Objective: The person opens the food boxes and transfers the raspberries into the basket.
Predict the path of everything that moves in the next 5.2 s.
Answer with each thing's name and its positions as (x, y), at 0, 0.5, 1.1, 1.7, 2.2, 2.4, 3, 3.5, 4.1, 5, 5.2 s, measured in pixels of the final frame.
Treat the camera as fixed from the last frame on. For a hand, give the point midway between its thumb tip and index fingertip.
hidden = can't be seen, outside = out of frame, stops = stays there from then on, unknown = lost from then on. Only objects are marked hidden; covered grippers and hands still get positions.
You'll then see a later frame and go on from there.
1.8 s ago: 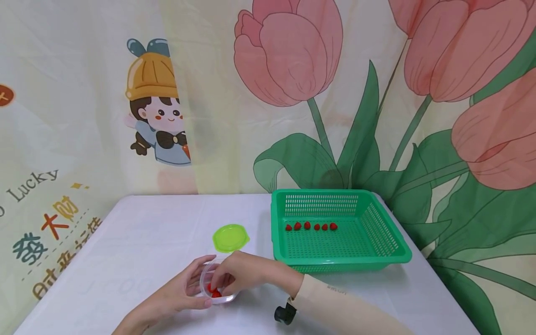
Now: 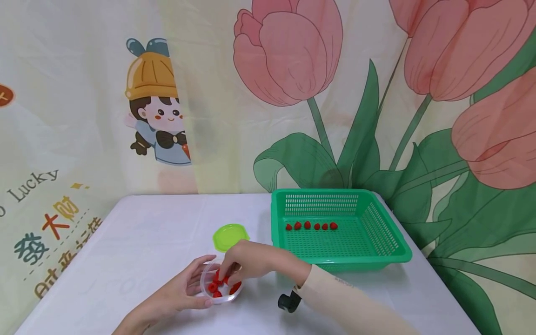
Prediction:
small red raspberry: (225, 279) (244, 255) (301, 221) (334, 208) (337, 214) (340, 218) (340, 225) stops
right hand: (212, 280) (231, 256) (286, 222) (317, 208) (321, 214) (323, 217) (324, 223) (325, 223) (303, 211) (232, 254) (225, 262)

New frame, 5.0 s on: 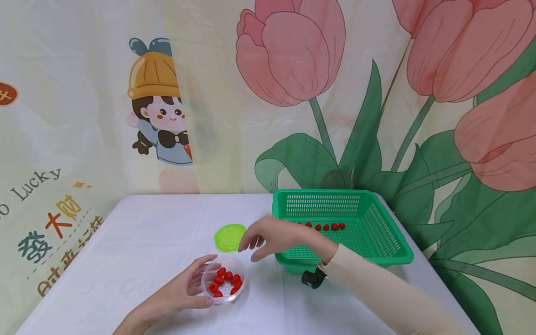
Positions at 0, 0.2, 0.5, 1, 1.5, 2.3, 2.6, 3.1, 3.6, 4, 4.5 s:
small red raspberry: (213, 288) (213, 288) (213, 288) (213, 288) hidden hidden hidden hidden hidden (231, 273) (282, 224)
right hand: (233, 254) (226, 262) (214, 273) (209, 288) (208, 291) (208, 292) (208, 292) (208, 292) (209, 290) (221, 272) (268, 225)

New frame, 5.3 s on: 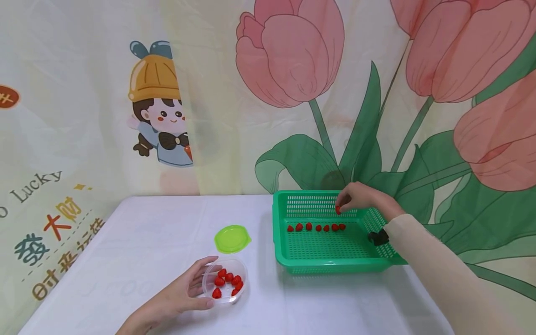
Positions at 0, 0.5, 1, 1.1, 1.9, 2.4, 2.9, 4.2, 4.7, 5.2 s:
small red raspberry: (338, 210) (350, 218) (352, 224) stops
right hand: (323, 208) (334, 216) (336, 221) (335, 221) (336, 220) (320, 208) (270, 227) (213, 275) (209, 280) (205, 286)

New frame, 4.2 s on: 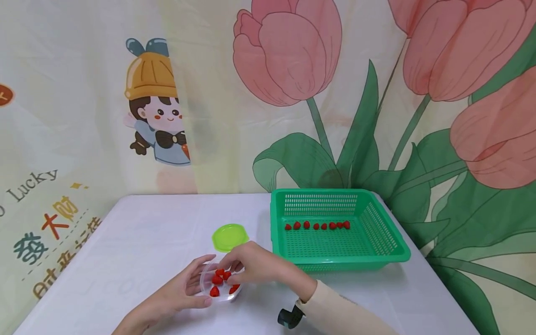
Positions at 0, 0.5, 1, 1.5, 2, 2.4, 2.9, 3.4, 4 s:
small red raspberry: (214, 291) (214, 291) (214, 291) (214, 291) (214, 291) (216, 292) (217, 293) (217, 291) (249, 237)
right hand: (210, 273) (207, 279) (203, 285) (203, 288) (205, 291) (205, 290) (205, 291) (203, 289) (236, 237)

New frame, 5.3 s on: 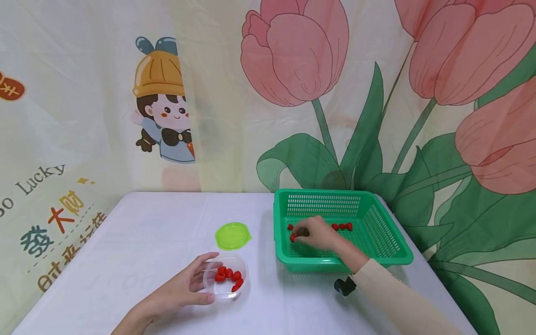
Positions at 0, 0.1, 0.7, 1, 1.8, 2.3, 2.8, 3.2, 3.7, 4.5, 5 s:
right hand: (279, 236) (279, 238) (281, 243) (280, 243) (279, 243) (280, 243) (280, 245) (279, 240) (261, 231) (220, 262) (213, 268)

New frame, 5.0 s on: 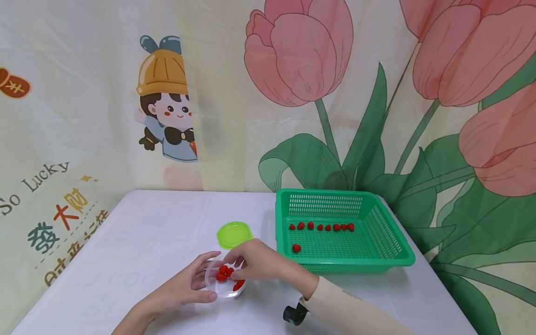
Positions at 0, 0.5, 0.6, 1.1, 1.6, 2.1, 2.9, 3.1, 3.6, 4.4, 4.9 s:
small red raspberry: hidden hidden hidden hidden hidden hidden hidden hidden (225, 279) (230, 274) (246, 258)
right hand: (215, 267) (212, 269) (212, 270) (210, 273) (211, 277) (213, 280) (210, 284) (209, 284) (209, 284) (208, 281) (233, 257)

